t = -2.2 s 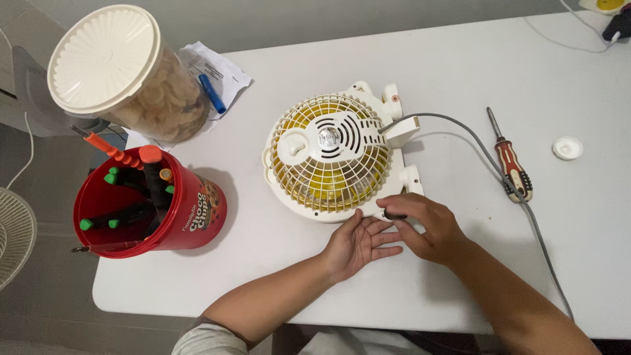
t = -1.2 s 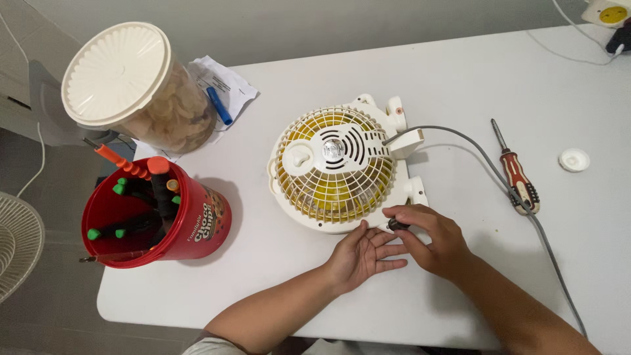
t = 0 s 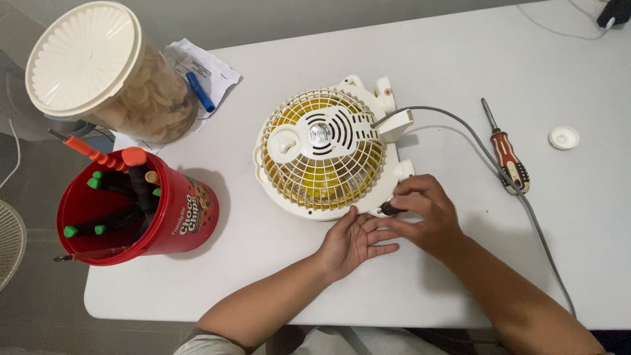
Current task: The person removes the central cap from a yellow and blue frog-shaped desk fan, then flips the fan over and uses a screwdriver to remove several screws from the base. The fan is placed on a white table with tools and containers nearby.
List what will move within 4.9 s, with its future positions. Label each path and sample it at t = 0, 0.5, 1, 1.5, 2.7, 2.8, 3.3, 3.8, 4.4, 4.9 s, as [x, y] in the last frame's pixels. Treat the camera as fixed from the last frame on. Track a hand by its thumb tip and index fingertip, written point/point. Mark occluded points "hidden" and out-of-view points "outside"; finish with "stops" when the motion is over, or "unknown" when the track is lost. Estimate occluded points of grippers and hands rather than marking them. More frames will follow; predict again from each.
black-handled screwdriver: [390, 207] [387, 210] [387, 204] [388, 209] [411, 189] [420, 178] [391, 190] [444, 148] [594, 143] [627, 118]
small metal screw: hidden hidden hidden hidden [377, 206] [377, 206] [376, 210] hidden hidden [548, 163]
left hand: [353, 203]/[384, 217] [351, 203]/[386, 213] [350, 203]/[385, 215] [348, 201]/[384, 213] [346, 201]/[386, 207] [345, 202]/[385, 208] [346, 202]/[384, 211] [348, 202]/[386, 206] [353, 203]/[391, 206] [353, 202]/[392, 210]
right hand: [379, 220]/[394, 196] [381, 216]/[387, 199] [384, 211]/[393, 192] [387, 219]/[391, 202] [414, 193]/[410, 183] [417, 186]/[400, 182] [380, 217]/[381, 206] [422, 177]/[424, 167] [553, 161]/[564, 162] [614, 142]/[601, 115]

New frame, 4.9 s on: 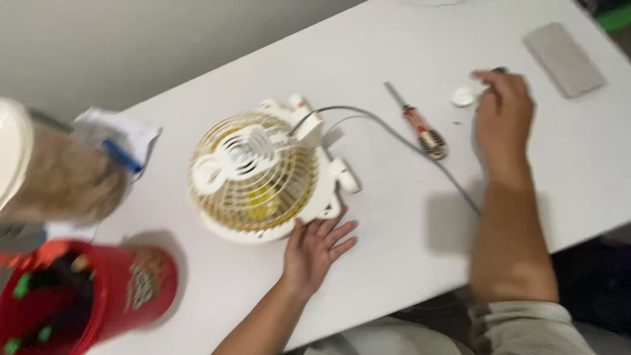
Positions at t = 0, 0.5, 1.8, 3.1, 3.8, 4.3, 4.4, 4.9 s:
white and yellow desk fan: [256, 173] [259, 164] [267, 159] stops
black-handled screwdriver: [496, 73] [345, 178] [257, 231] hidden [261, 232] [259, 225] [260, 228] [262, 232]
left hand: [296, 214]/[336, 210] [238, 231]/[261, 215] [250, 227]/[253, 209] stops
right hand: [494, 95]/[476, 75] [339, 187]/[346, 154] [256, 245]/[260, 223] [268, 243]/[239, 238] [261, 245]/[256, 226] [259, 235]/[250, 220] [269, 235]/[256, 223] [263, 243]/[256, 224]

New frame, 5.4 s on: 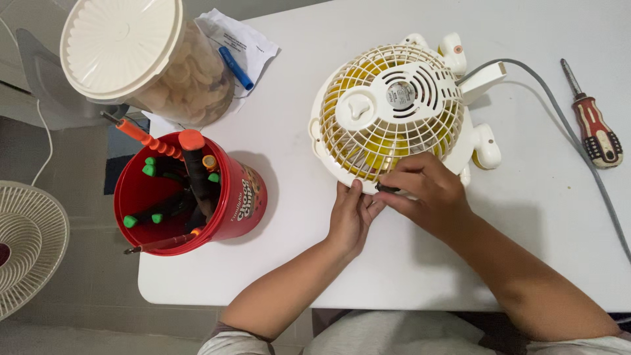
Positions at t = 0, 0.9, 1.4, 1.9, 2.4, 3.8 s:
right hand: [377, 197]/[381, 182] [386, 192]/[388, 173] [377, 197]/[381, 174] [379, 192]/[384, 169] [392, 188]/[392, 170] [376, 190]/[386, 168]

